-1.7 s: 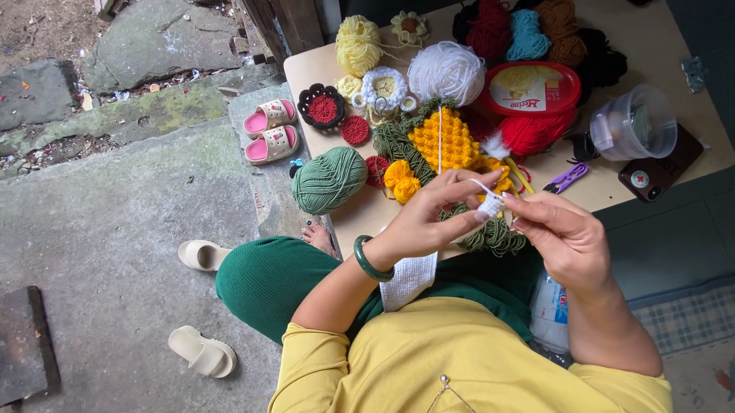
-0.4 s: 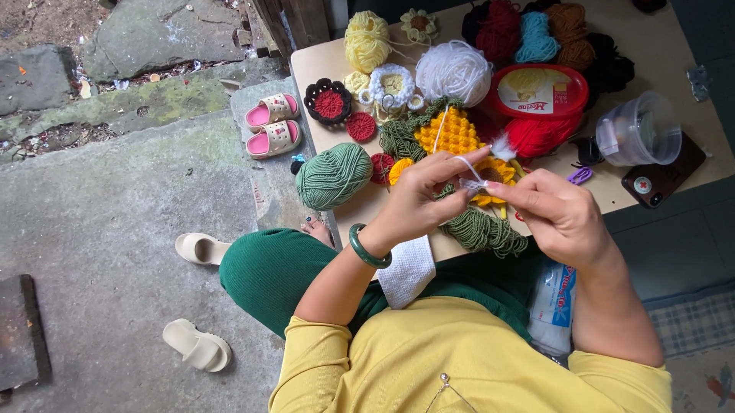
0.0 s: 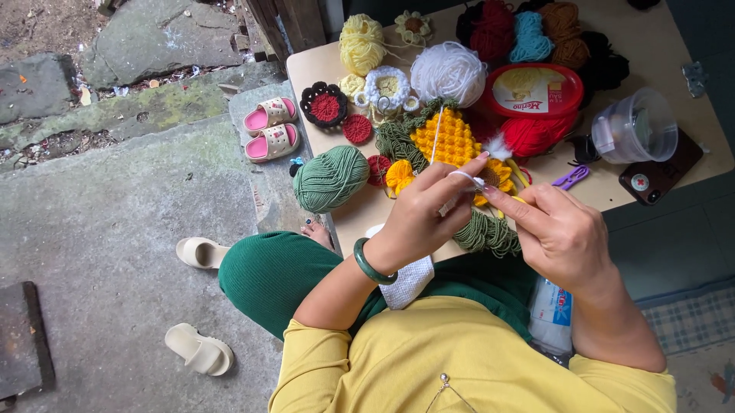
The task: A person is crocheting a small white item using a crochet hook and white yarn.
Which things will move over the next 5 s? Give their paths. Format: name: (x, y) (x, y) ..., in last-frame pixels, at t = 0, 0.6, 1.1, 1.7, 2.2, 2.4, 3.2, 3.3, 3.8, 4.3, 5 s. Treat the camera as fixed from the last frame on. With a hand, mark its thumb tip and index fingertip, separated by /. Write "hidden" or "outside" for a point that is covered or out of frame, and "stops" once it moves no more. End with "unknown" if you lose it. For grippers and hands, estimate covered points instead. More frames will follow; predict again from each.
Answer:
white crocheted piece: (408, 279) (414, 284) (409, 276) (411, 279) (410, 279) (410, 277) (410, 275) (407, 272) (448, 260) (441, 256) (432, 246)
yellow-handled crochet hook: (513, 200) (495, 201) (510, 201) (498, 208) (496, 200) (499, 204) (512, 203) (512, 190) (542, 182) (503, 186) (486, 191)
left hand: (468, 195)/(482, 158) (483, 191)/(487, 159) (467, 192)/(477, 168) (478, 206)/(490, 182) (481, 200)/(488, 165) (477, 202)/(486, 182) (496, 212)/(511, 172) (483, 203)/(502, 170) (495, 220)/(496, 175) (470, 203)/(461, 139) (446, 188)/(438, 140)
right hand: (520, 202)/(489, 190) (495, 208)/(491, 190) (512, 203)/(484, 190) (504, 215)/(488, 196) (497, 206)/(496, 188) (502, 209)/(499, 195) (515, 214)/(508, 190) (518, 204)/(510, 178) (543, 189)/(535, 164) (513, 202)/(502, 171) (497, 195)/(461, 187)

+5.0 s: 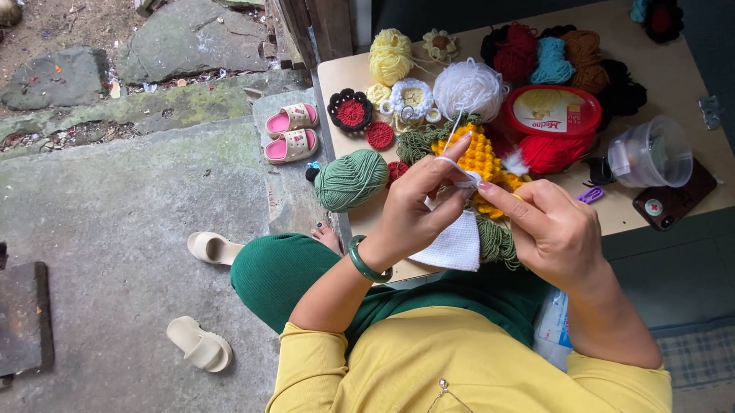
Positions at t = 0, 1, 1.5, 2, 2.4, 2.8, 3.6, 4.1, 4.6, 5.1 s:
yellow-handled crochet hook: (508, 195) (483, 197) (504, 203) (497, 210) (499, 201) (491, 209) (492, 204) (505, 209) (501, 217) (523, 220)
left hand: (469, 190)/(467, 142) (472, 186)/(472, 172) (458, 196)/(461, 152) (486, 205)/(500, 194) (480, 195)/(486, 183) (481, 197)/(490, 182) (479, 200)/(487, 177) (476, 207)/(490, 180) (486, 212)/(504, 183) (473, 209)/(495, 184)
right hand: (517, 200)/(484, 189) (488, 202)/(483, 183) (502, 206)/(475, 190) (500, 214)/(491, 186) (497, 204)/(497, 179) (493, 212)/(486, 190) (492, 209)/(499, 185) (506, 215)/(503, 207) (501, 228)/(494, 206) (532, 224)/(495, 205)

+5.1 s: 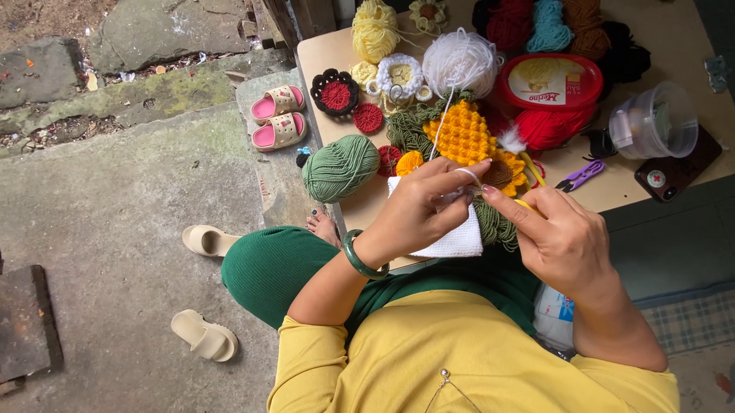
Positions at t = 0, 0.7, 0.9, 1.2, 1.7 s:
yellow-handled crochet hook: (519, 204) (498, 193) (513, 195) (528, 202) (520, 203)
left hand: (466, 197)/(488, 169) (484, 193)/(485, 161) (467, 189)/(476, 161) (472, 193)/(494, 162) (467, 198)/(494, 162)
right hand: (529, 208)/(490, 191) (498, 193)/(496, 178) (507, 197)/(486, 181) (528, 202)/(495, 183) (531, 201)/(492, 188)

